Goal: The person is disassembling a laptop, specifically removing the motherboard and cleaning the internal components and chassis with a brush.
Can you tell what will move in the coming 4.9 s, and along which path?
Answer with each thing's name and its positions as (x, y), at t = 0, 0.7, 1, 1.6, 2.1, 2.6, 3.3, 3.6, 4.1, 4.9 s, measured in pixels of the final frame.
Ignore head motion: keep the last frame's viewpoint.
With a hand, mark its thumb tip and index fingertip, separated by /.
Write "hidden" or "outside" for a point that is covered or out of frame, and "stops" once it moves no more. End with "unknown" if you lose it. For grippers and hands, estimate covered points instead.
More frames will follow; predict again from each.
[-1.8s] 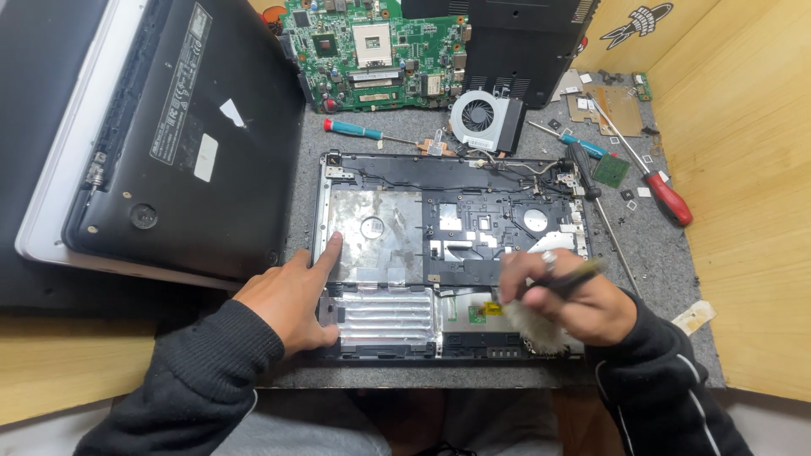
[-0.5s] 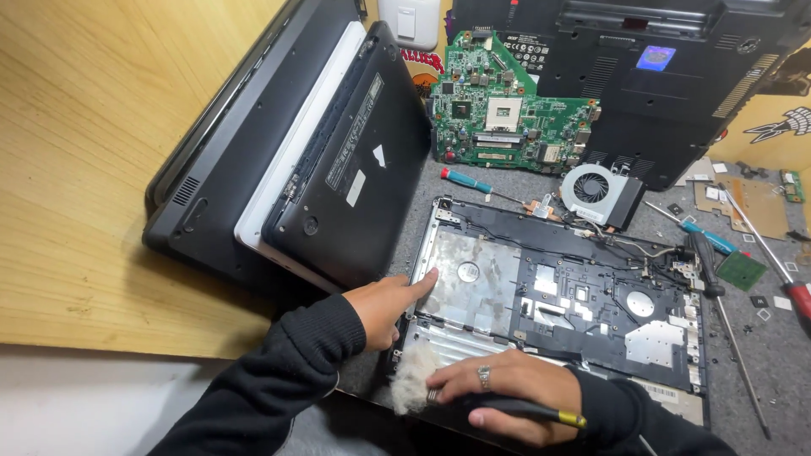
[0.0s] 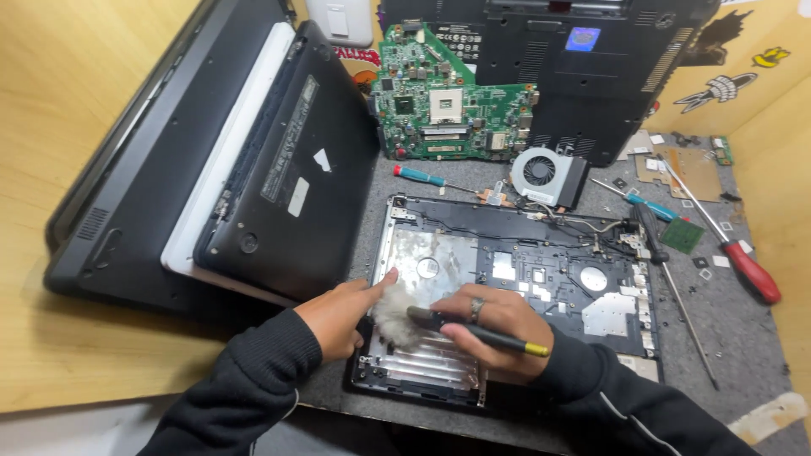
black-handled brush with white bristles: (450, 326) (439, 364) (453, 313) (457, 303) (449, 367) (450, 330) (480, 277) (440, 354) (434, 337) (430, 331)
left hand: (358, 340)/(396, 267) (353, 338)/(398, 269) (357, 344)/(376, 308) (356, 341)/(393, 274) (355, 342)/(395, 268) (355, 340)/(395, 264) (352, 341)/(395, 266) (349, 339)/(387, 256) (357, 345)/(387, 254) (346, 339)/(391, 266)
right hand: (445, 327)/(432, 314) (439, 366)/(436, 361) (446, 333)/(443, 322) (450, 325)/(444, 310) (453, 357)/(445, 370) (448, 340)/(438, 340) (472, 289)/(463, 284) (440, 360)/(426, 350) (441, 358)/(439, 342) (457, 339)/(443, 321)

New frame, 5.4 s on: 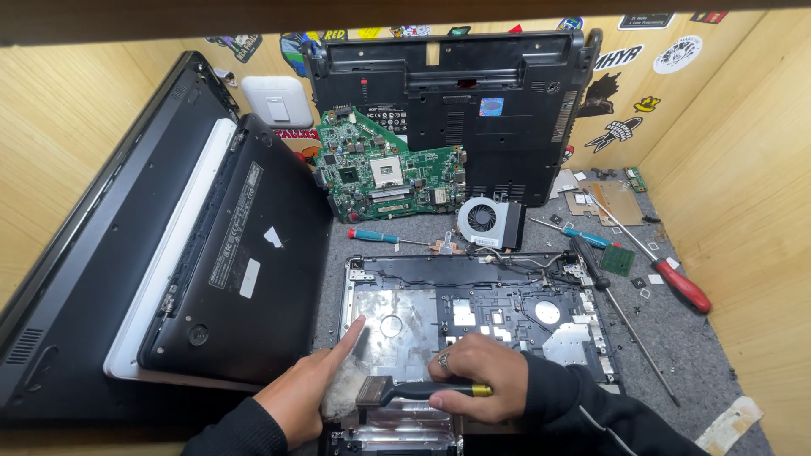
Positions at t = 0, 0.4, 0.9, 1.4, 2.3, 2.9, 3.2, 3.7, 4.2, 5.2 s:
black-handled brush with white bristles: (400, 390) (401, 373) (405, 366) (421, 308) (402, 378) (419, 378) (420, 381) (425, 367) (419, 366) (421, 354)
right hand: (429, 399)/(457, 391) (431, 382)/(448, 374) (434, 369)/(459, 362) (444, 325)/(459, 331) (436, 375)/(473, 368) (442, 375)/(491, 369) (441, 386)/(485, 382) (451, 379)/(492, 378) (442, 384)/(456, 370) (440, 370)/(446, 366)

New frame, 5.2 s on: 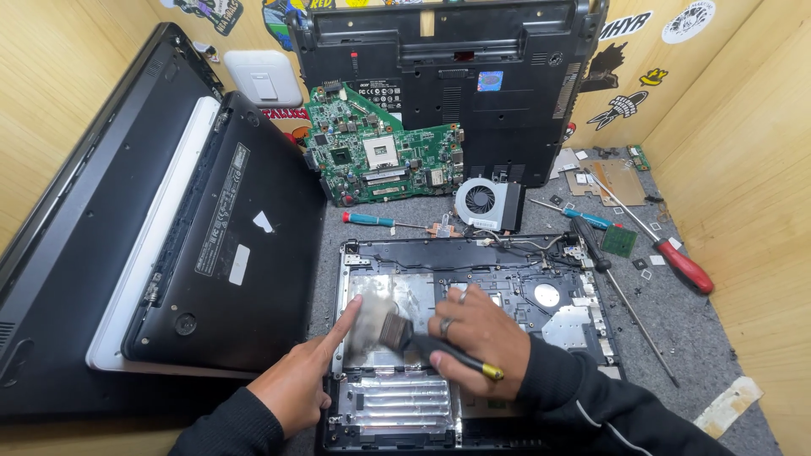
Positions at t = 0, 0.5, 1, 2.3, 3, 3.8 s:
black-handled brush with white bristles: (418, 341) (411, 373) (409, 345) (409, 261) (445, 297) (512, 276)
left hand: (320, 398)/(359, 297) (320, 399)/(359, 297) (320, 398)/(363, 303) (325, 402)/(358, 313) stops
right hand: (437, 357)/(443, 352) (424, 387)/(436, 376) (422, 361)/(428, 345) (418, 271)/(408, 261) (450, 292)/(452, 269) (516, 270)/(520, 257)

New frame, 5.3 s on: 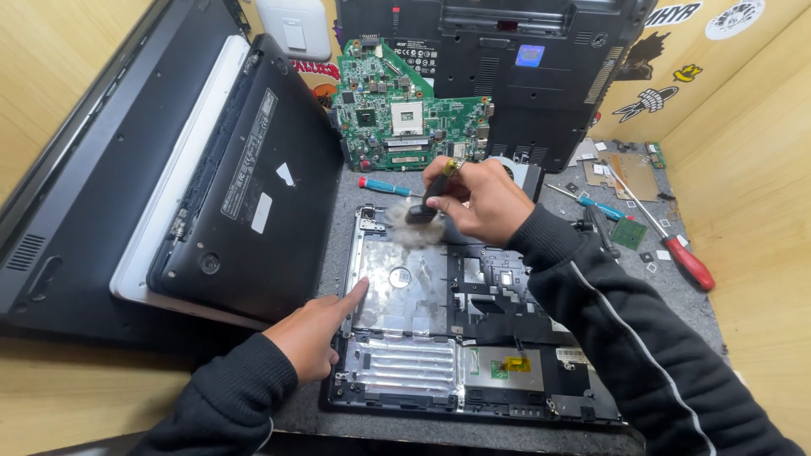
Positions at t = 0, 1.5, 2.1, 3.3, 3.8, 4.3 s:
black-handled brush with white bristles: (426, 206) (558, 228) (574, 240) (494, 285) (497, 240) (501, 290)
right hand: (432, 201)/(430, 191) (554, 219)/(577, 215) (579, 234)/(573, 218) (495, 287)/(490, 277) (515, 248)/(501, 234) (506, 289)/(501, 279)

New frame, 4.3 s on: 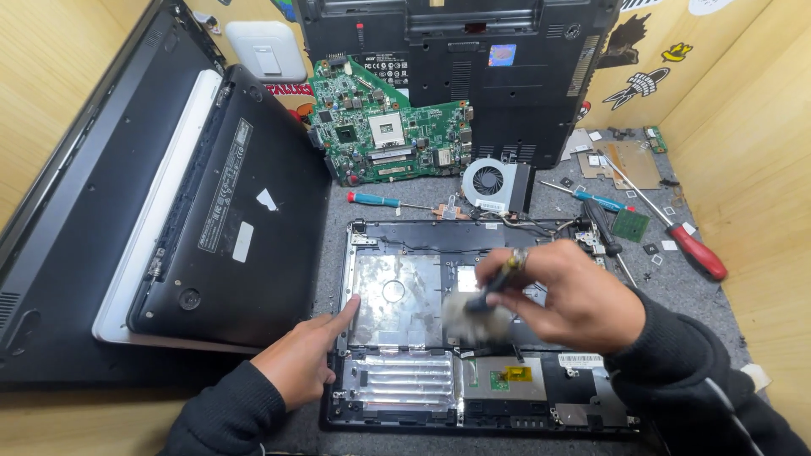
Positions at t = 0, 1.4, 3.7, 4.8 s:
black-handled brush with white bristles: (484, 299) (461, 258) outside (707, 370)
left hand: (324, 379)/(358, 294) (321, 377)/(356, 294) (339, 356)/(353, 298) unknown
right hand: (489, 298)/(482, 288) (468, 281)/(460, 270) outside (692, 395)/(675, 383)

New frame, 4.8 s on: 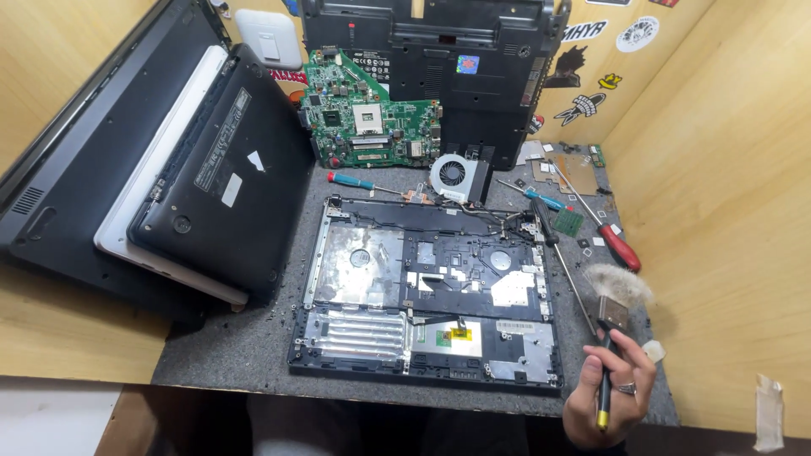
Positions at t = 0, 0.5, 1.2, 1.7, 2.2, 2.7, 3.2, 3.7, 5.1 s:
black-handled brush with white bristles: (611, 336) (605, 338) (601, 329) (485, 170) (532, 161) (531, 166) (541, 148) (516, 161) (499, 174)
cooling fan with copper heatsink: (457, 179) (457, 179) (457, 179) (457, 179) (457, 179) (473, 174) (499, 155) (448, 177) (451, 163)
right hand: (597, 355)/(587, 349) (587, 358)/(580, 351) (585, 343)/(581, 340) (482, 169)/(485, 171) (470, 195)/(501, 176) (488, 183)/(501, 178) (528, 151)/(542, 158) (478, 183)/(497, 177) (459, 196)/(488, 192)

